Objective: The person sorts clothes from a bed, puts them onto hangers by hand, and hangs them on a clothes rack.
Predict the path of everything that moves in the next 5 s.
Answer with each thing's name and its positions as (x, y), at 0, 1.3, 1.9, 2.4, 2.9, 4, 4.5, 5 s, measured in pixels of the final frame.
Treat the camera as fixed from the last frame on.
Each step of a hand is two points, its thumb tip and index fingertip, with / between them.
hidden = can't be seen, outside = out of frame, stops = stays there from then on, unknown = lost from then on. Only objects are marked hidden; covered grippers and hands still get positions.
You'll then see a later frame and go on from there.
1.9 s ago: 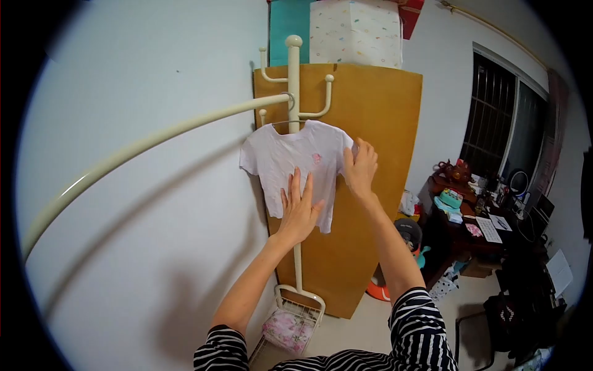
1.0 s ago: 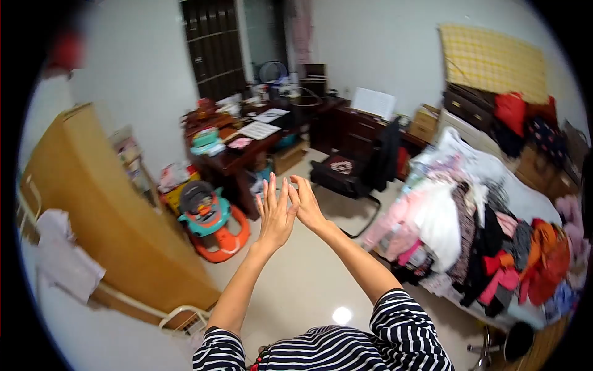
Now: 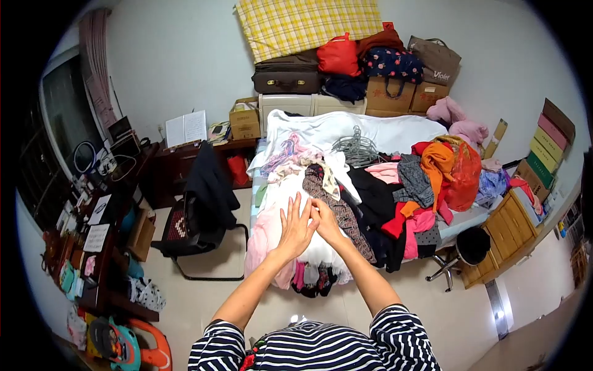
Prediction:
beige patterned baby pants: (327, 178) (328, 171) (331, 175) (332, 172) (346, 163) (344, 156) (345, 147) (347, 135)
gray plastic hanger: hidden hidden hidden hidden hidden (364, 156) (378, 137) (330, 138)
left hand: (318, 222)/(308, 199) (324, 185)/(320, 188) (341, 178)/(339, 175) (337, 185)/(335, 180) (335, 159)/(328, 150) (325, 149)/(324, 151) (329, 135)/(328, 135) (332, 122)/(328, 118)
right hand: (311, 206)/(308, 201) (325, 196)/(322, 193) (337, 184)/(331, 188) (334, 166)/(325, 164) (346, 151)/(342, 148) (368, 161)/(370, 158) (378, 146)/(379, 148) (341, 148)/(341, 151)

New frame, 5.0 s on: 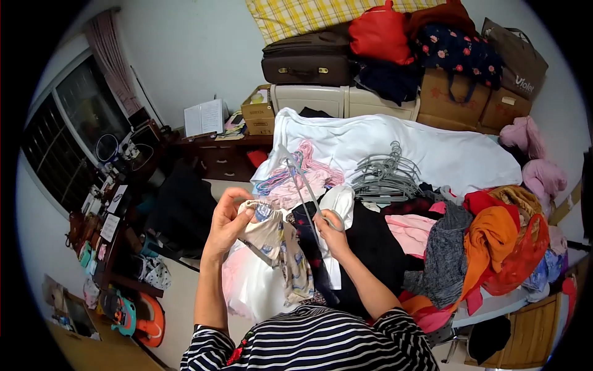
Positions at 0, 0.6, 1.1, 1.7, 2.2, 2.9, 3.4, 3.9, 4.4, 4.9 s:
beige patterned baby pants: (276, 245) (227, 272) (235, 287) (257, 292) (268, 276) (271, 280) (277, 280) (269, 265) (265, 266) (254, 276)
gray plastic hanger: (304, 195) (252, 231) (234, 251) (249, 255) (263, 238) (269, 248) (271, 257) (262, 235) (256, 234) (248, 245)
left hand: (253, 210)/(250, 197) (200, 238)/(209, 233) (208, 262)/(212, 248) (235, 258)/(237, 250) (242, 263)/(240, 252) (234, 253)/(230, 255) (234, 269)/(241, 272) (212, 262)/(219, 270) (202, 263)/(208, 269) (195, 269)/(202, 275)
right hand: (316, 217)/(315, 223) (268, 244)/(262, 253) (247, 269)/(244, 271) (259, 264)/(258, 270) (277, 249)/(277, 256) (283, 256)/(283, 263) (269, 250)/(272, 246) (313, 243)/(315, 243) (320, 243)/(322, 247) (321, 250)/(326, 242)

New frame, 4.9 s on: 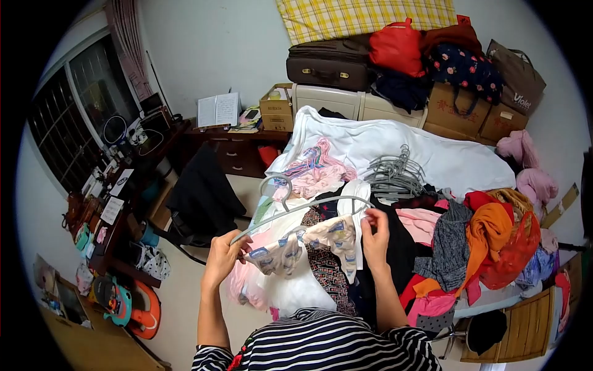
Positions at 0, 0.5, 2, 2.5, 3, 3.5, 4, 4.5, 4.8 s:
beige patterned baby pants: (304, 243) (292, 266) (227, 331) outside outside hidden hidden hidden hidden
gray plastic hanger: (298, 213) (282, 240) (178, 329) outside hidden hidden hidden hidden hidden
left hand: (243, 236)/(248, 243) (224, 255)/(231, 256) (173, 355)/(181, 351) outside unknown
right hand: (362, 221)/(366, 214) (352, 235)/(354, 233) (244, 293)/(244, 300) outside outside unknown

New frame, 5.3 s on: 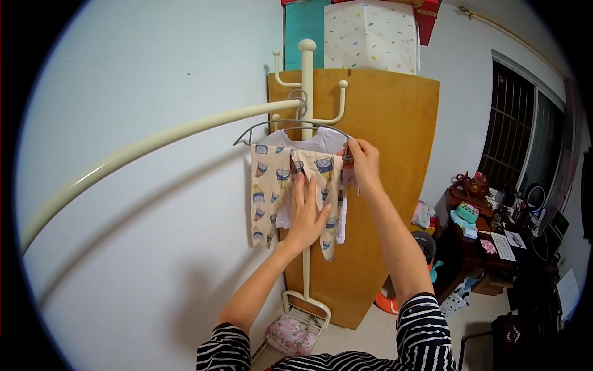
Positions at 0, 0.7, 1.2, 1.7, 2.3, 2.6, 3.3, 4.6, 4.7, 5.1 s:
gray plastic hanger: (296, 128) (306, 135) (311, 136) (311, 136) hidden hidden hidden hidden hidden hidden
left hand: (328, 206)/(312, 177) (336, 217)/(323, 190) (402, 264)/(399, 236) (484, 363)/(504, 340) unknown
right hand: (351, 140)/(344, 147) (361, 160)/(360, 159) (407, 241)/(401, 238) (502, 343)/(500, 338) unknown

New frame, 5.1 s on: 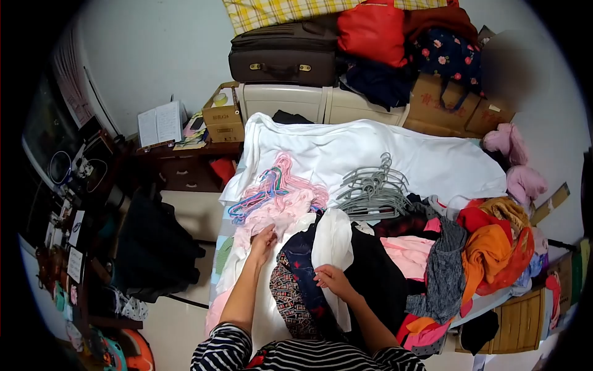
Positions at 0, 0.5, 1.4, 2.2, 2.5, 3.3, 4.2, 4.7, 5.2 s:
pink printed baby top: (276, 215) (305, 289) (314, 296) (325, 284) (325, 284) (333, 275) (330, 282) (294, 317) (292, 328)
gray plastic hanger: hidden hidden hidden hidden hidden (372, 197) (386, 246) (369, 277) (297, 319)
left hand: (271, 232)/(274, 226) (308, 340)/(314, 332) (322, 318)/(322, 309) (330, 271)/(327, 259) (331, 267)/(326, 253) (333, 258)/(333, 249) (322, 257)/(323, 258) (297, 320)/(295, 315) (302, 340)/(296, 313)
right hand: (319, 273)/(314, 273) (328, 281)/(323, 275) (336, 300)/(339, 291) (365, 251)/(361, 249) (362, 219)/(363, 213) (365, 202)/(364, 200) (381, 247)/(381, 233) (357, 276)/(358, 273) (321, 302)/(315, 289)

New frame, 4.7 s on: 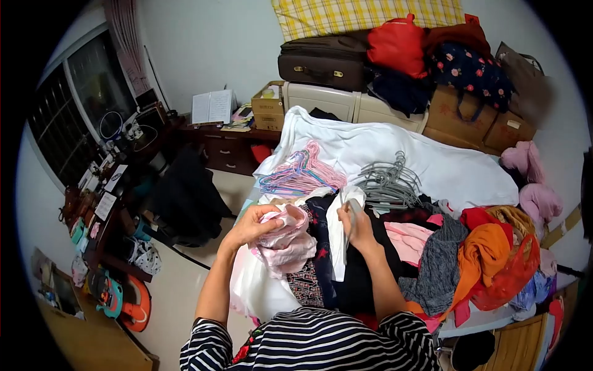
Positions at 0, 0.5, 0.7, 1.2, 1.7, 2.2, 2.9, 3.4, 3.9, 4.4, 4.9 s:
pink printed baby top: (284, 239) (277, 253) (278, 256) (284, 259) (263, 259) (262, 255) (272, 248) (263, 250) (284, 255) (255, 251) (242, 265)
gray plastic hanger: (351, 219) (285, 233) (290, 235) (295, 228) (310, 260) (260, 221) (294, 209) (309, 254) (310, 244) (268, 222) (254, 234)
left hand: (282, 221)/(282, 221) (282, 246)/(285, 224) (276, 256)/(278, 227) (269, 234)/(281, 245) (266, 252)/(263, 244) (256, 240)/(263, 228) (260, 227)/(259, 228) (241, 212)/(240, 211) (284, 244)/(280, 224) (238, 218)/(235, 214) (216, 229)/(215, 225)
right hand: (341, 214)/(342, 213) (306, 224)/(303, 206) (310, 220)/(307, 205) (310, 225)/(315, 202) (310, 238)/(299, 236) (272, 234)/(275, 231) (300, 220)/(298, 220) (327, 262)/(319, 257) (312, 252)/(307, 248) (348, 236)/(350, 236) (267, 261)/(262, 247)

